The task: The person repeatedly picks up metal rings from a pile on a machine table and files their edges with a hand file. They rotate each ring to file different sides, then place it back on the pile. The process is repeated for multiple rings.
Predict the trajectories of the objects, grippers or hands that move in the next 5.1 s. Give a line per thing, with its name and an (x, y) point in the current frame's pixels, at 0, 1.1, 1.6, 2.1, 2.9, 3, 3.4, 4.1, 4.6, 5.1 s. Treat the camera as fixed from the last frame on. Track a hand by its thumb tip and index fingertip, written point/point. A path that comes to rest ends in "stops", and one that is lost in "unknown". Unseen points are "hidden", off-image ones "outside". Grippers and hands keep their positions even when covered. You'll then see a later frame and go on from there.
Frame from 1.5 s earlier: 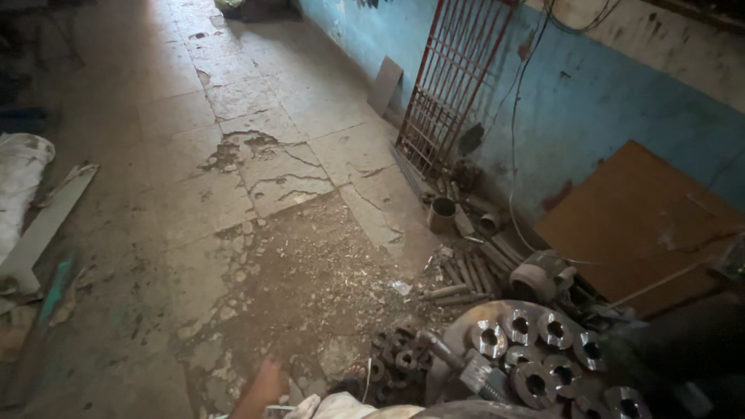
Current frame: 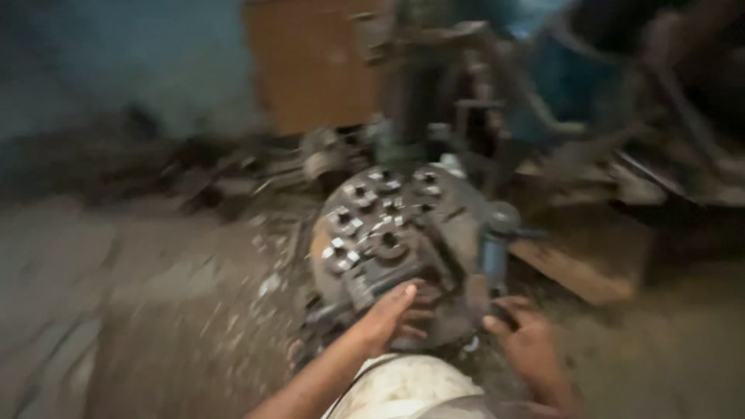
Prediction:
long flat steel ruler: hidden (393, 417) outside outside outside outside outside outside outside outside
slotted metal ring: hidden (322, 353) (286, 326) (263, 283) (256, 308) (255, 307) (257, 308) (260, 316) stops
left hand: (409, 288)/(422, 284) (307, 366)/(353, 330) (256, 344)/(323, 309) (226, 298)/(309, 272) (218, 324)/(300, 294) (215, 317)/(301, 295) (221, 299)/(307, 298) (228, 314)/(306, 302) stops
right hand: (482, 326)/(497, 310) outside (304, 384)/(327, 381) (270, 319)/(290, 316) (278, 352)/(298, 350) (279, 351)/(297, 351) (231, 394)/(251, 393) (233, 386)/(251, 385) (234, 388)/(257, 385) (243, 388)/(266, 389)

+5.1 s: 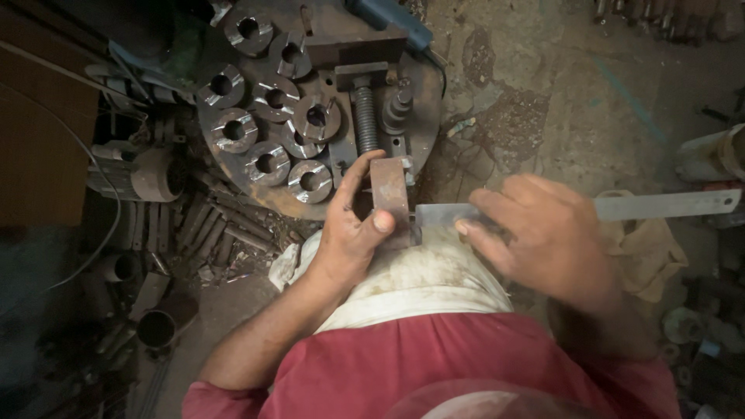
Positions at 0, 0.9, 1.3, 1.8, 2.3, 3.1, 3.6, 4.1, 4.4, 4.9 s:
long flat steel ruler: (588, 209) (573, 212) (572, 216) (569, 220) (567, 219) (629, 206) (609, 192) (600, 183) stops
slotted metal ring: (390, 200) (395, 200) (396, 203) (392, 203) (392, 203) (407, 209) stops
left hand: (390, 221)/(382, 154) (396, 220)/(385, 155) (399, 223)/(385, 159) (398, 224)/(381, 160) (398, 221)/(380, 161) (421, 236)/(397, 166) (424, 247)/(398, 169) (425, 247)/(396, 169) (427, 247)/(394, 168) (425, 240)/(396, 166)
right hand: (459, 228)/(470, 202) (456, 238)/(464, 213) (456, 240)/(465, 216) (454, 247)/(461, 223) (454, 247)/(461, 224) (490, 204)/(509, 182) (473, 195)/(491, 171) (471, 194)/(486, 170) stops

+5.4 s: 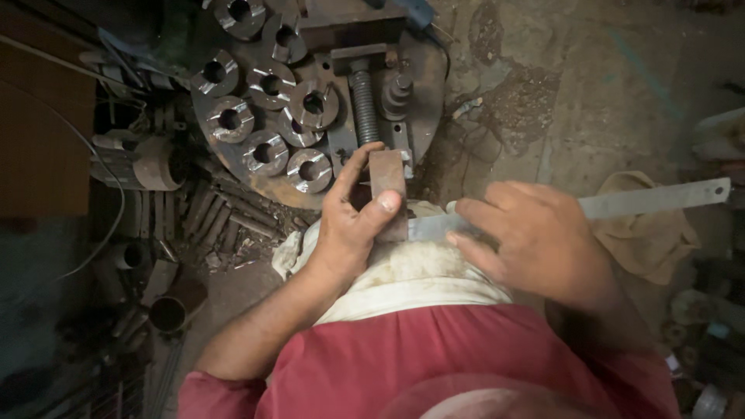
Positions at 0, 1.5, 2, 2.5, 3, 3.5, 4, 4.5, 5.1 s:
long flat steel ruler: (576, 209) (565, 208) (519, 214) (510, 218) (511, 236) (498, 231) (491, 232) stops
slotted metal ring: (389, 192) (387, 193) (362, 187) (366, 192) (359, 196) stops
left hand: (397, 197)/(383, 147) (385, 196)/(383, 153) (302, 160)/(382, 142) (307, 167)/(385, 146) (294, 176)/(380, 142) stops
right hand: (457, 240)/(461, 211) (458, 223)/(467, 204) (431, 224)/(439, 200) (405, 240)/(408, 209) (411, 244)/(414, 214) (404, 241)/(404, 211) (398, 244)/(396, 213) stops

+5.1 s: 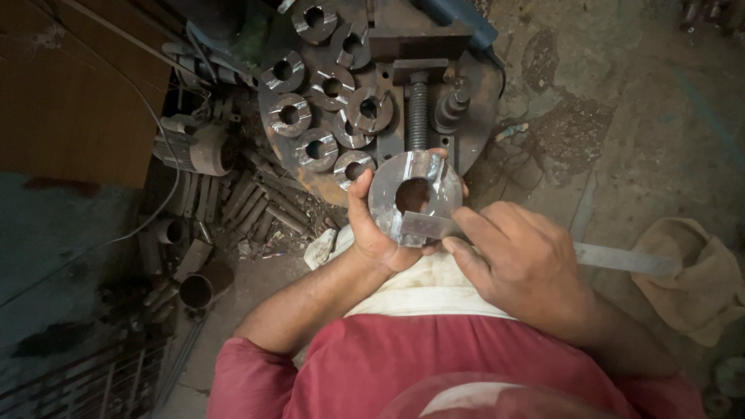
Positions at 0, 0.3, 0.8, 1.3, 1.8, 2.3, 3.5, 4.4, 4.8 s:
long flat steel ruler: (547, 248) (553, 242) (589, 195) (590, 196) (584, 189) hidden outside (338, 4) (498, 145)
slotted metal ring: (414, 197) (413, 197) (414, 197) (416, 203) (416, 199) (451, 168) outside stops
slotted metal ring with yellow mark: (314, 19) (314, 19) (314, 19) (314, 19) (314, 19) (314, 19) (314, 19) (264, 5) (320, 196)
left hand: (357, 168)/(442, 151) (357, 167)/(442, 151) (361, 166)/(441, 158) (360, 173)/(441, 164) (366, 168)/(444, 159) (413, 142)/(447, 130) (265, 289)/(278, 279) (242, 188)/(276, 171) (246, 177)/(330, 135)
right hand: (452, 247)/(457, 218) (461, 235)/(470, 211) (474, 182)/(485, 155) (474, 183)/(487, 154) (485, 181)/(507, 151) (442, 222)/(449, 113) outside (296, 60)/outside (475, 167)/(483, 130)

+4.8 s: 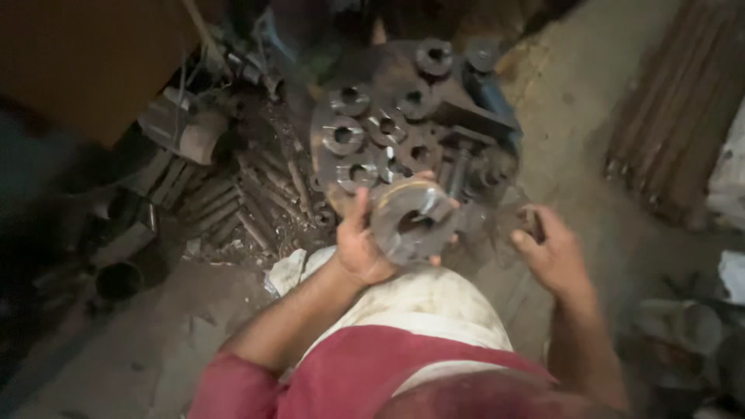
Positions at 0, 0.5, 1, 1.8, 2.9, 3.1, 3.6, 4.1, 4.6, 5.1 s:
long flat steel ruler: (530, 223) (615, 301) (709, 355) (687, 329) (682, 314) (670, 307) (663, 303) (670, 320) (661, 355) (632, 331)
slotted metal ring with yellow mark: (413, 222) (516, 292) (494, 289) (491, 289) (495, 279) (493, 278) (493, 278) (490, 278) (483, 268) (487, 267)
left hand: (357, 187)/(431, 176) (472, 256)/(533, 246) (490, 301)/(494, 228) (503, 315)/(486, 233) (507, 306)/(485, 225) (506, 305)/(482, 224) (504, 305)/(482, 225) (499, 297)/(480, 226) (492, 273)/(473, 220) (500, 278)/(474, 222)
right hand: (509, 235)/(518, 208) (611, 307)/(601, 288) (573, 314)/(599, 286) (552, 304)/(566, 271) (548, 292)/(561, 260) (544, 290)/(558, 257) (539, 288)/(554, 255) (550, 295)/(568, 266) (536, 339)/(543, 305) (520, 329)/(523, 299)

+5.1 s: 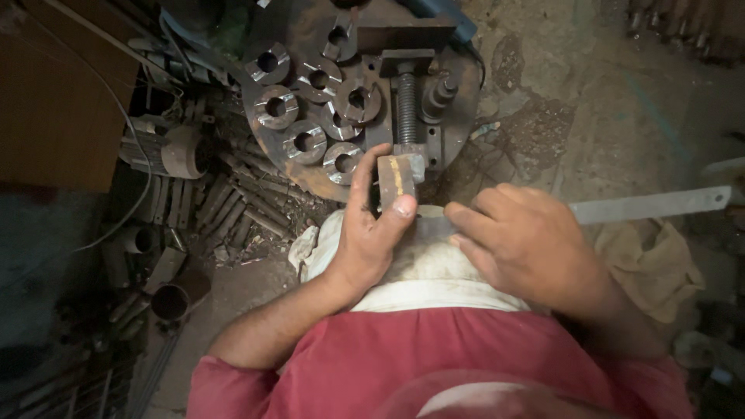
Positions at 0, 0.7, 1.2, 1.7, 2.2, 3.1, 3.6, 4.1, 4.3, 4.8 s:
long flat steel ruler: (576, 213) (546, 189) (555, 190) (553, 188) (551, 188) (540, 235) (538, 235) (543, 233) (553, 232) (538, 232)
slotted metal ring with yellow mark: (399, 193) (392, 196) (398, 208) (398, 211) (397, 209) (395, 201) (393, 201) (393, 200) (390, 203) (383, 194)
left hand: (411, 201)/(387, 147) (330, 166)/(417, 141) (337, 186)/(424, 153) (337, 188)/(422, 158) (334, 185)/(421, 153) (338, 181)/(414, 147) (335, 182)/(411, 146) (335, 178)/(411, 148) (331, 181)/(413, 146) (322, 170)/(408, 146)
right hand: (458, 247)/(451, 215) (490, 186)/(492, 147) (457, 197)/(463, 156) (451, 197)/(453, 156) (446, 194)/(451, 155) (442, 255)/(434, 219) (438, 254)/(431, 221) (445, 246)/(445, 209) (450, 245)/(451, 205) (442, 252)/(447, 201)

